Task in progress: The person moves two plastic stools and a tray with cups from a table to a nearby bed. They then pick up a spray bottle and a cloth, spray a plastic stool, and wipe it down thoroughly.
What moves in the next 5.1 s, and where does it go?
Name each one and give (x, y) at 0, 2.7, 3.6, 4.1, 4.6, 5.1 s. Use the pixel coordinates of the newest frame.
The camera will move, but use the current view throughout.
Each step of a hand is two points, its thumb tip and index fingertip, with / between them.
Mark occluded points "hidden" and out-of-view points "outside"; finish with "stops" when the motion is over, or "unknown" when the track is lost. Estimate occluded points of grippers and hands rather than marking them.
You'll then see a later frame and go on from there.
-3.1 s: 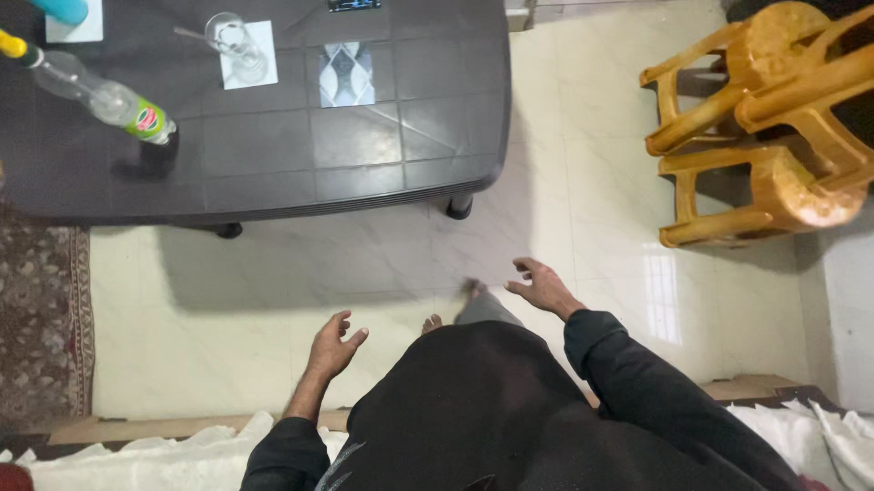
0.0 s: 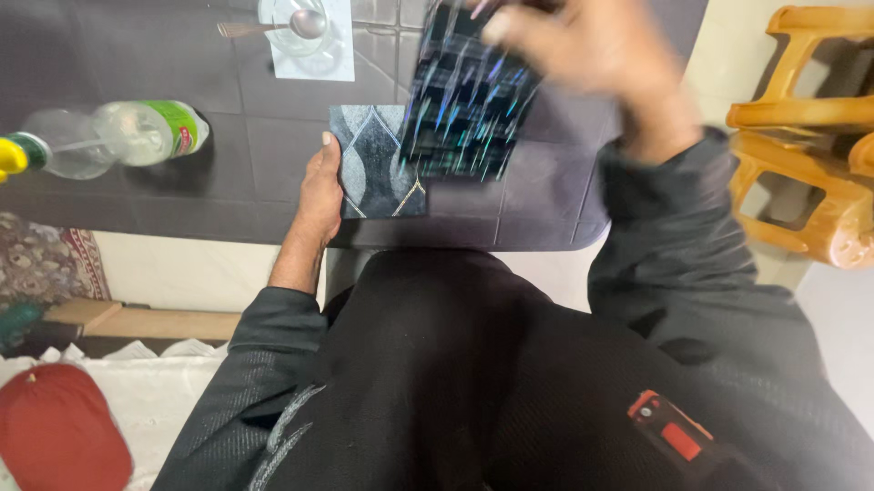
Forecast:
blue-grey diamond-patterned tile: (371, 161) (389, 123) hidden hidden hidden hidden
black tile with grid lines: (471, 93) (380, 188) (382, 191) (362, 193) (356, 185) (338, 183)
white tile with fine grid lines: (313, 44) (313, 44) (313, 44) (324, 111) (335, 175) (345, 237)
left hand: (328, 137)/(362, 140) (321, 149)/(365, 154) (326, 158)/(367, 162) (309, 163)/(354, 166) (303, 152)/(347, 154) (307, 146)/(349, 150)
right hand: (478, 62)/(461, 42) (417, 196)/(402, 67) (374, 182)/(374, 55) unknown

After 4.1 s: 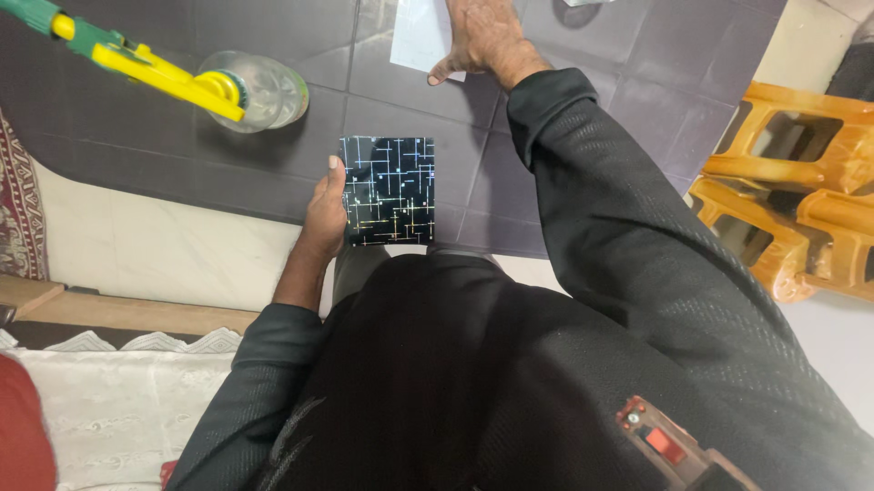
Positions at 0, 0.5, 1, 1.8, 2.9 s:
black tile with grid lines: (388, 190) (381, 181) (362, 176) hidden hidden
white tile with fine grid lines: (433, 104) (438, 152) (443, 200) (257, 226) (113, 152)
clear spray bottle with yellow-green nozzle: (246, 93) (246, 93) (246, 93) (246, 93) (213, 18)
left hand: (333, 158)/(371, 166) (327, 147)/(363, 155) (333, 140)/(365, 150) (216, 174)/(276, 165) (71, 107)/(143, 111)

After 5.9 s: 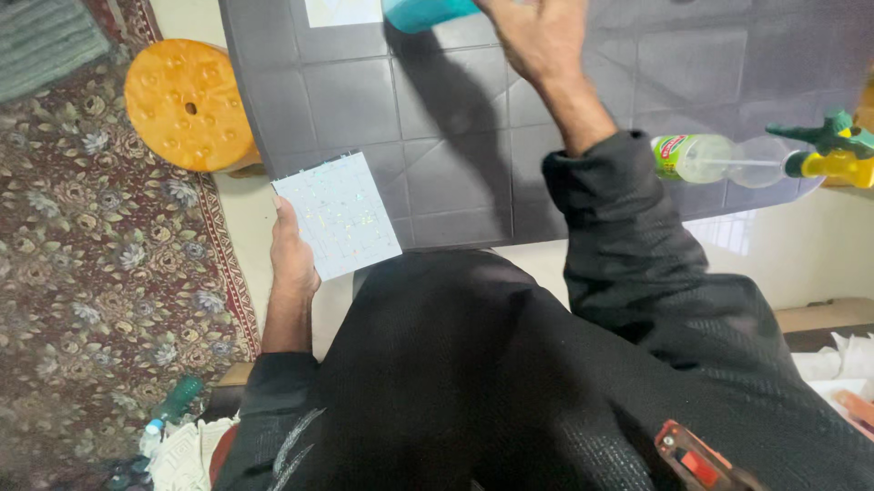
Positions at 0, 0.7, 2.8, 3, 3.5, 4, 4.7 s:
white tile with fine grid lines: (340, 215) (348, 209) (305, 224) (318, 230) (381, 330) (512, 363) (782, 469)
white tile with gold diamond pattern: (343, 11) (343, 11) (338, 46) (332, 134) (460, 298) (666, 435) outside
turquoise water bottle: (434, 11) (578, 91) (636, 79) stops
left hand: (276, 203)/(311, 186) (287, 193)/(321, 178) (250, 230)/(264, 209) (259, 213)/(299, 214) (388, 311)/(399, 269) (525, 372)/(514, 324) (835, 476)/(777, 427)
right hand: outside/(512, 3) (583, 102)/(618, 66) (376, 118)/(378, 0) (379, 202)/(357, 52) (456, 349)/(504, 238) (597, 450)/(735, 402) outside

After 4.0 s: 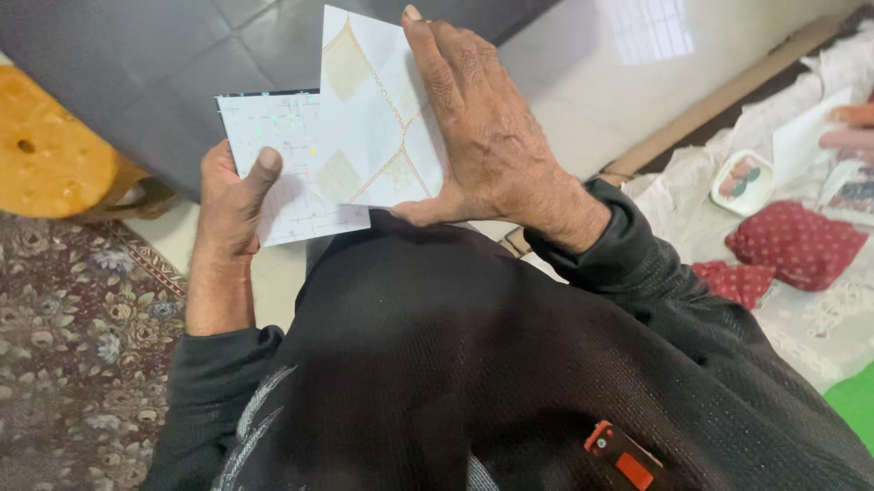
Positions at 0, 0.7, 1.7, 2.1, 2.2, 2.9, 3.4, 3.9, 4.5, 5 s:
white tile with fine grid lines: (287, 166) (642, 173) hidden hidden hidden hidden hidden hidden hidden hidden
white tile with gold diamond pattern: (377, 112) outside outside outside outside outside outside outside outside outside
left hand: (273, 154)/(287, 133) (670, 137)/(631, 138) (800, 99)/(767, 132) (798, 86)/(768, 117) (802, 86)/(771, 117) (836, 86)/(777, 110) (788, 88)/(721, 93) (789, 99)/(723, 122) (619, 96)/(593, 110) (582, 123)/(558, 132)
right hand: (398, 210)/(423, 28) (695, 313)/(834, 238) (750, 209)/outside (756, 189)/outside (752, 189)/outside outside/(870, 147) (800, 190)/(792, 175) (793, 194)/(785, 185) (740, 193)/(738, 189) unknown

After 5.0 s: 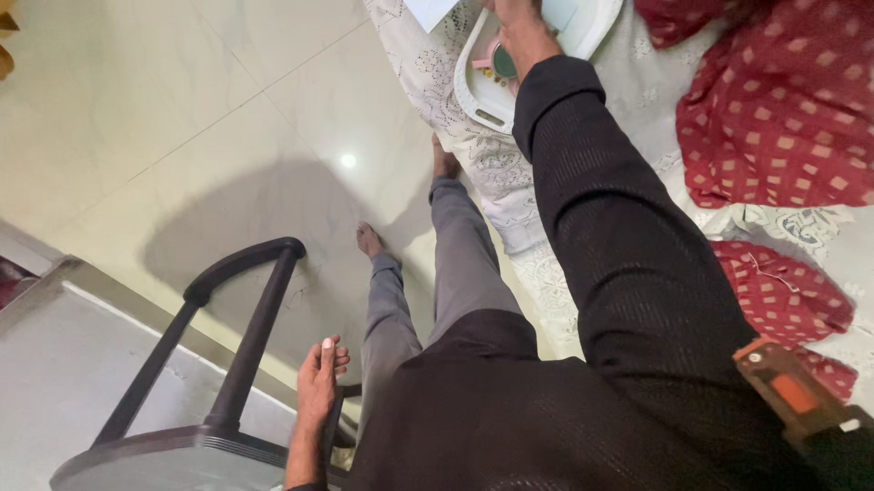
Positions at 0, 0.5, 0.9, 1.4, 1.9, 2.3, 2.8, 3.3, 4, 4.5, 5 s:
white tile with gold diamond pattern: (395, 172) (345, 224) (310, 259) stops
left hand: (327, 342)/(339, 339) (333, 337)/(345, 334) (341, 332)/(352, 328) (352, 319)/(358, 318) (365, 323)/(368, 322) (382, 387)/(389, 383) (512, 462)/(526, 453) outside/(459, 480) outside outside outside

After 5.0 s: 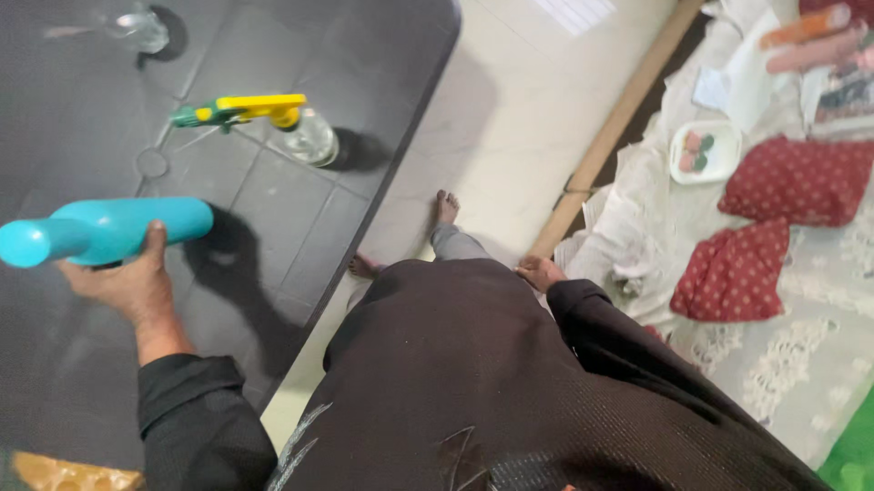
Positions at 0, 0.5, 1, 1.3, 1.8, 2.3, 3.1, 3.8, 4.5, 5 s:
turquoise water bottle: (116, 229) (188, 322) (351, 249) (444, 231) (561, 196) (727, 159) (739, 178) (754, 208) hidden hidden
left hand: (160, 237)/(86, 229) (261, 294)/(206, 288) (437, 269)/(406, 230) (534, 252)/(534, 203) (612, 221)/(630, 158) (439, 262)/(417, 246) (437, 252)/(417, 242) (431, 280)/(410, 271) (368, 401)/(361, 408) (354, 463)/(360, 454)
right hand: (509, 267)/(514, 264) (524, 269)/(530, 260) (504, 272)/(502, 208) (551, 272)/(565, 209) (674, 210)/(691, 183) (774, 165)/(803, 157) (779, 177)/(806, 172) (735, 200)/(811, 194) (492, 183)/(482, 158) (27, 239)/outside

